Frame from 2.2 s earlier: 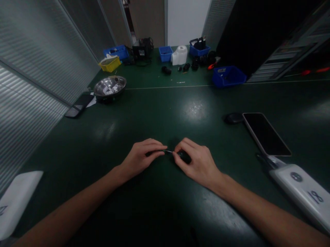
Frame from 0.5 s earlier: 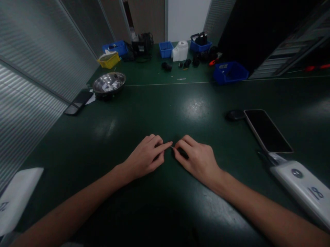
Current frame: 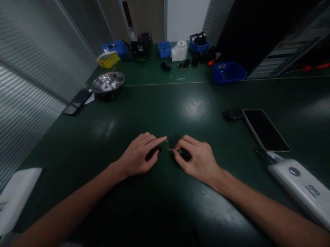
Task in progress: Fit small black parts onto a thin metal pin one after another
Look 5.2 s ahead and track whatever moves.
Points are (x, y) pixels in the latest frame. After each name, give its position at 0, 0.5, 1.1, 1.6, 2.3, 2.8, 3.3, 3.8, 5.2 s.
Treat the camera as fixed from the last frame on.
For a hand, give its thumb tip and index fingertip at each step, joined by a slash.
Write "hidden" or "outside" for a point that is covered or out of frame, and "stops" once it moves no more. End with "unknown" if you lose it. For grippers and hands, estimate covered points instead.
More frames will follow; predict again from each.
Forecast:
thin metal pin with black handle: (181, 153) (183, 147) stops
small black and green part: (166, 143) (165, 141) (140, 130) (83, 122) (82, 122) (83, 122) (83, 122) hidden hidden
small black and green part: hidden hidden hidden hidden hidden hidden hidden (80, 124) (151, 133)
left hand: (157, 152)/(167, 138) (158, 150)/(166, 146) (139, 135)/(143, 127) (83, 122)/(83, 121) (77, 122)/(78, 119) (80, 123)/(78, 122) (82, 125)/(82, 119) (84, 122)/(79, 121) (146, 138)/(148, 134)
right hand: (176, 151)/(177, 153) (179, 143)/(180, 146) stops

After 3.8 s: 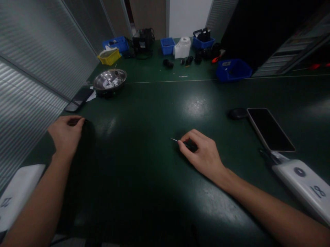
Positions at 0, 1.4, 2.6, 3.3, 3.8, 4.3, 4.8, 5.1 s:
small black and green part: (82, 121) (154, 132) (168, 142) (171, 146) (173, 142) (175, 143) (177, 143) (169, 145)
left hand: (86, 120)/(81, 118) (148, 136)/(150, 132) (165, 146)/(170, 140) (165, 150)/(172, 145) (161, 145)/(174, 140) (159, 144)/(176, 138) (171, 153)/(179, 149) (163, 147)/(170, 143)

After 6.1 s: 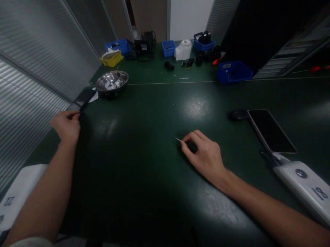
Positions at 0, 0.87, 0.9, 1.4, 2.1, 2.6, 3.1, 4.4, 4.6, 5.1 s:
thin metal pin with black handle: (188, 145) (188, 145) (188, 145) (188, 145) (188, 145) (187, 145) (186, 148) (182, 152) (183, 153) (185, 149)
small black and green part: hidden hidden hidden hidden (82, 114) (134, 113) (169, 145) (170, 150) (171, 151) (173, 146)
left hand: (81, 114)/(78, 111) (81, 116)/(79, 112) (81, 116)/(78, 113) (81, 116)/(77, 113) (83, 116)/(79, 114) (130, 117)/(130, 113) (165, 148)/(169, 145) (166, 152)/(172, 148) (167, 153)/(174, 150) (166, 149)/(176, 141)
right hand: (184, 142)/(184, 143) (184, 142)/(184, 144) (184, 142)/(184, 144) (184, 143)/(184, 143) (184, 143)/(183, 143) (183, 142)/(183, 144) (180, 146)/(182, 148) (177, 152)/(177, 152) (176, 153)/(177, 153) (179, 148)/(180, 148)

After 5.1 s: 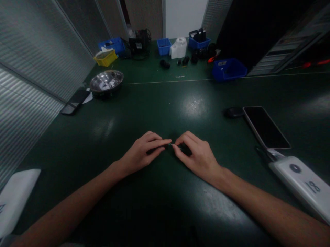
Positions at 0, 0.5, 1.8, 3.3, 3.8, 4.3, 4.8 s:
small black and green part: (170, 145) (170, 141) (80, 115) hidden hidden hidden hidden
left hand: (162, 149)/(172, 140) (161, 148)/(170, 139) (81, 118)/(79, 113) unknown

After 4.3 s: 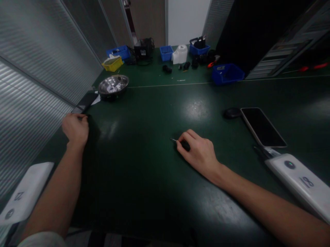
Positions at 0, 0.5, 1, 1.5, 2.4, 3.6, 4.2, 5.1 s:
thin metal pin with black handle: (183, 144) (182, 144) (180, 145) (181, 146) (179, 147) (179, 151) (182, 144) (183, 142)
small black and green part: hidden (111, 108) (164, 141) (166, 141) (168, 144) (169, 150) (173, 143) (169, 138)
right hand: (179, 142)/(181, 143) (178, 142)/(180, 143) (176, 144)/(177, 144) (178, 144)/(178, 144) (175, 146)/(175, 146) (173, 151)/(172, 150) (176, 143)/(176, 143) (178, 140)/(180, 141)

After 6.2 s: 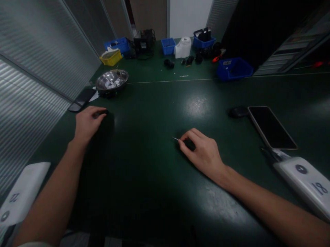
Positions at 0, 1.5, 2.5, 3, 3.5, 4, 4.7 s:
thin metal pin with black handle: (186, 143) (186, 143) (185, 143) (187, 143) (185, 147) (182, 149) (185, 146)
small black and green part: (107, 112) (88, 114) hidden hidden hidden hidden hidden
small black and green part: hidden hidden (92, 113) (169, 141) (168, 142) (170, 145) (172, 141)
left hand: (109, 114)/(107, 109) (86, 114)/(87, 111) (92, 115)/(90, 112) (159, 140)/(164, 136) (163, 144)/(169, 139) (165, 147)/(171, 145) (157, 142)/(173, 138)
right hand: (181, 142)/(182, 142) (181, 142)/(182, 142) (180, 142)/(181, 143) (181, 141)/(182, 142) (180, 145)/(181, 146) (177, 148)/(177, 148) (180, 144)/(180, 145)

